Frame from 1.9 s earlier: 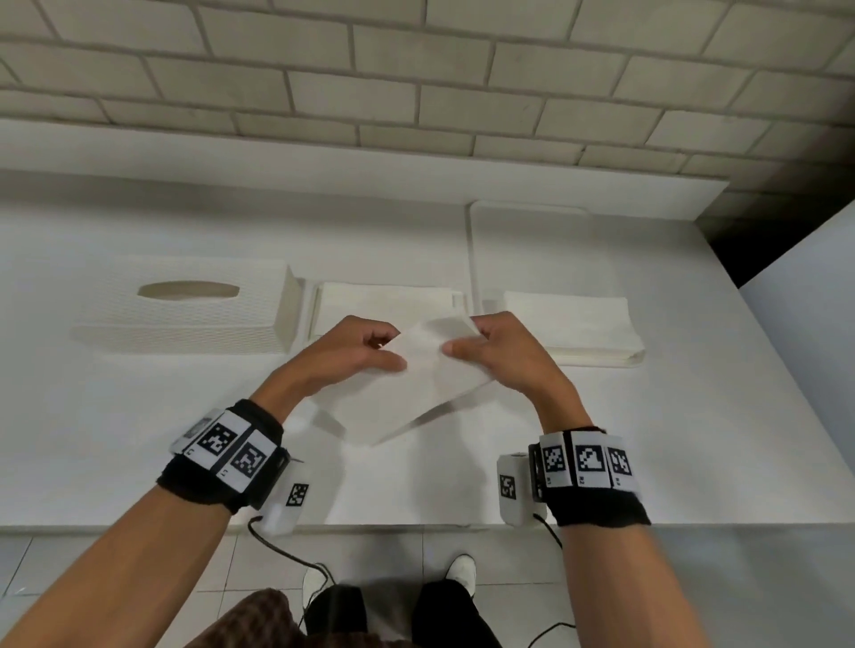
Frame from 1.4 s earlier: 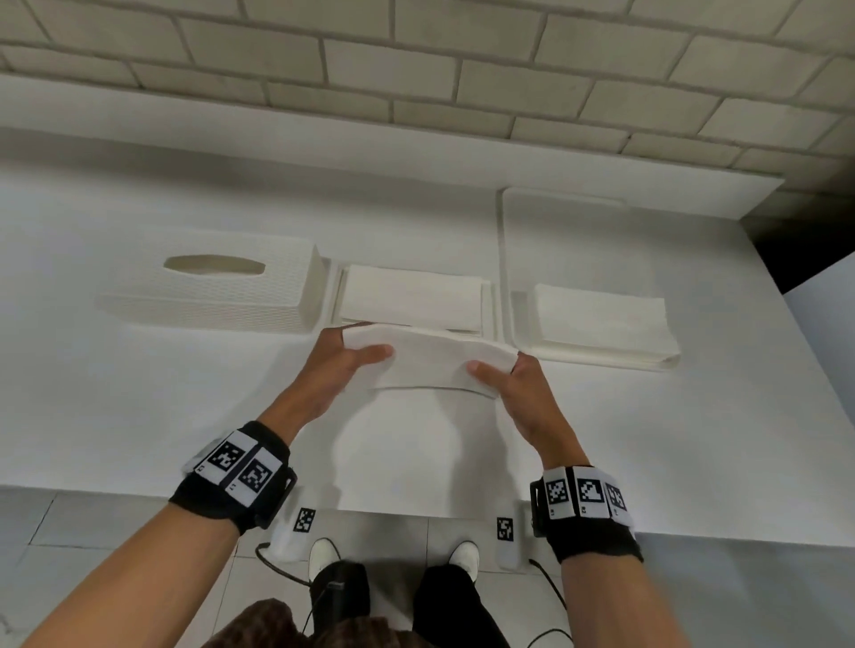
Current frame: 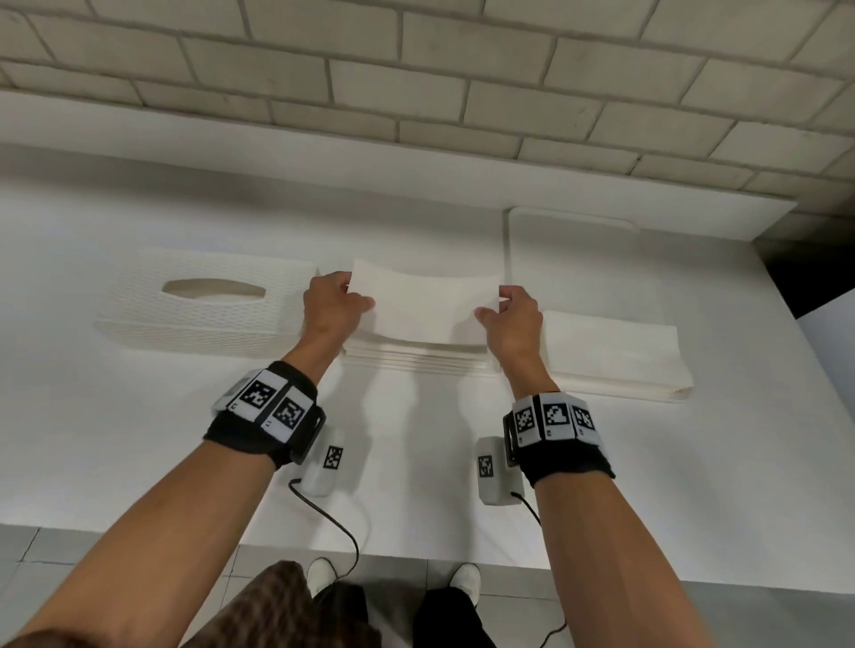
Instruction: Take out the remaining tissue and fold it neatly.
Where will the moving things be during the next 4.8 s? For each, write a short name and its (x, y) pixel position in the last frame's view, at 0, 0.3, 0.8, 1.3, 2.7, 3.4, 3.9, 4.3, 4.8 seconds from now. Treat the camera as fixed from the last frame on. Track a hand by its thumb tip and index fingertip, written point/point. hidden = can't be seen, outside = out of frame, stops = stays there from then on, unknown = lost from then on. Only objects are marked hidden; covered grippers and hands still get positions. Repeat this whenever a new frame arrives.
thin bundle of white tissues: (425, 307) (420, 320) (426, 320) (419, 324) stops
thick stack of white tissues: (615, 353) (615, 353) (615, 353) (601, 350) (705, 280) (435, 383) (421, 393) (421, 395) (424, 384)
left hand: (371, 299)/(368, 284) (368, 314)/(368, 310) (366, 314)/(348, 303) (554, 331)/(557, 324) (714, 258)/(720, 250) (379, 377)/(388, 374) (354, 406)/(351, 365) (349, 409)/(347, 366) (350, 385)/(351, 358)
right hand: (484, 305)/(499, 289) (477, 320)/(490, 305) (479, 324)/(497, 317) (675, 338)/(685, 333) (770, 343)/(713, 338) (484, 381)/(476, 374) (483, 422)/(477, 390) (493, 429)/(475, 390) (492, 406)/(486, 381)

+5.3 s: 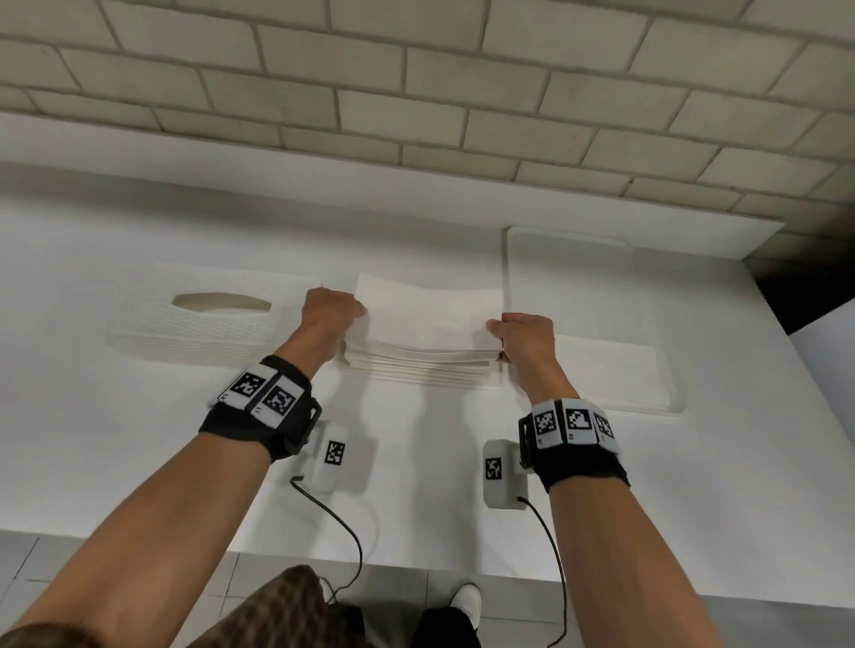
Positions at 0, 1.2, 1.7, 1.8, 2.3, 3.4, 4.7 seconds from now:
small stack of white tissues: (608, 371) (599, 371) (599, 366) (599, 365) (654, 310) (412, 405) (431, 302)
left hand: (365, 307)/(360, 301) (548, 352)/(543, 341) (564, 365)/(544, 354) (567, 362)/(540, 346) (668, 309)/(631, 281) (353, 410)/(354, 377) (364, 291)/(368, 281)
right hand: (489, 327)/(495, 331) (665, 359)/(659, 357) (644, 385)/(654, 370) (641, 385)/(653, 370) (702, 328)/(654, 347) (464, 426)/(456, 401) (501, 313)/(501, 306)

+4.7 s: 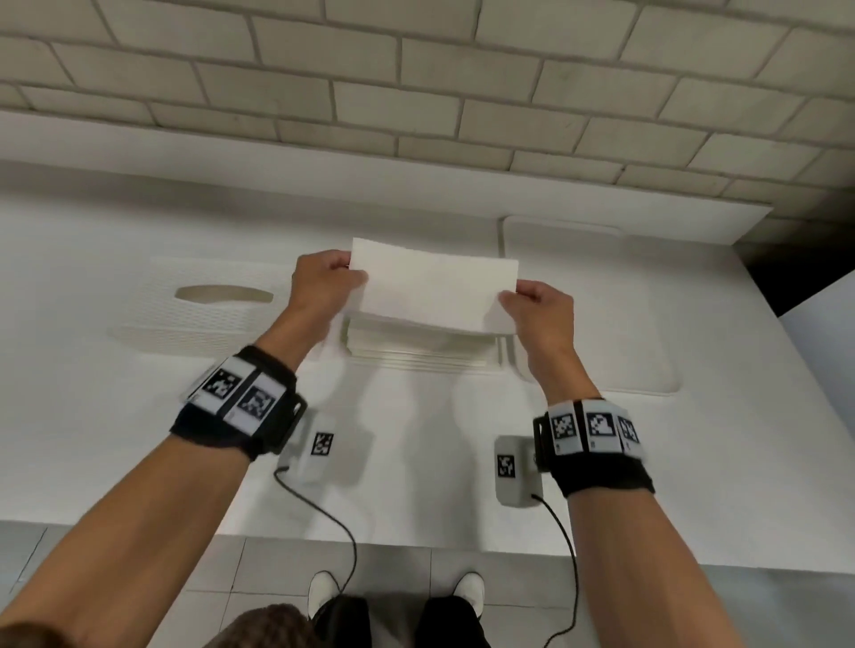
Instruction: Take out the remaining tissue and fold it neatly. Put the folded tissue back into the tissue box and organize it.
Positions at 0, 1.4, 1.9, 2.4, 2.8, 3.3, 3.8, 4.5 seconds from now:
small stack of white tissues: (432, 289) (429, 314) (429, 314) (429, 314) hidden hidden hidden hidden
white woven tissue box cover: (220, 306) (220, 306) (231, 311) (352, 201) (439, 284) (428, 315) (420, 325) (417, 329)
left hand: (366, 279)/(369, 269) (229, 252)/(234, 247) (141, 285)/(136, 310) (253, 194)/(262, 202) (363, 266)/(364, 275) (361, 301)/(350, 308) (341, 320)/(347, 319) (340, 330)/(347, 318)
right hand: (500, 298)/(500, 291) (353, 248)/(351, 249) (298, 297)/(322, 292) (430, 190)/(455, 181) (519, 288)/(526, 287) (500, 322)/(489, 320) (500, 343)/(490, 326) (499, 351)/(489, 345)

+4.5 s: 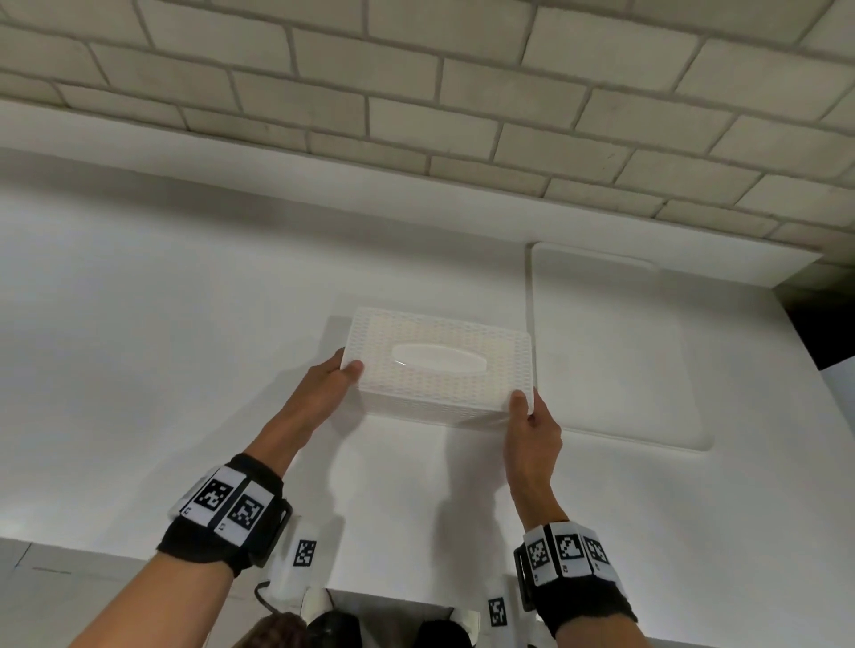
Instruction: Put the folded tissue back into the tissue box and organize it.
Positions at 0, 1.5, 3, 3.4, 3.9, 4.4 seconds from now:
left hand: (357, 361)/(366, 347) (409, 341)/(417, 337) (419, 361)/(427, 358) (421, 355)/(424, 357) (413, 338)/(418, 339) (331, 319)/(370, 330)
right hand: (522, 395)/(511, 386) (463, 353)/(462, 369) (440, 356)/(435, 363) (435, 359)/(437, 358) (483, 339)/(474, 336) (555, 356)/(517, 356)

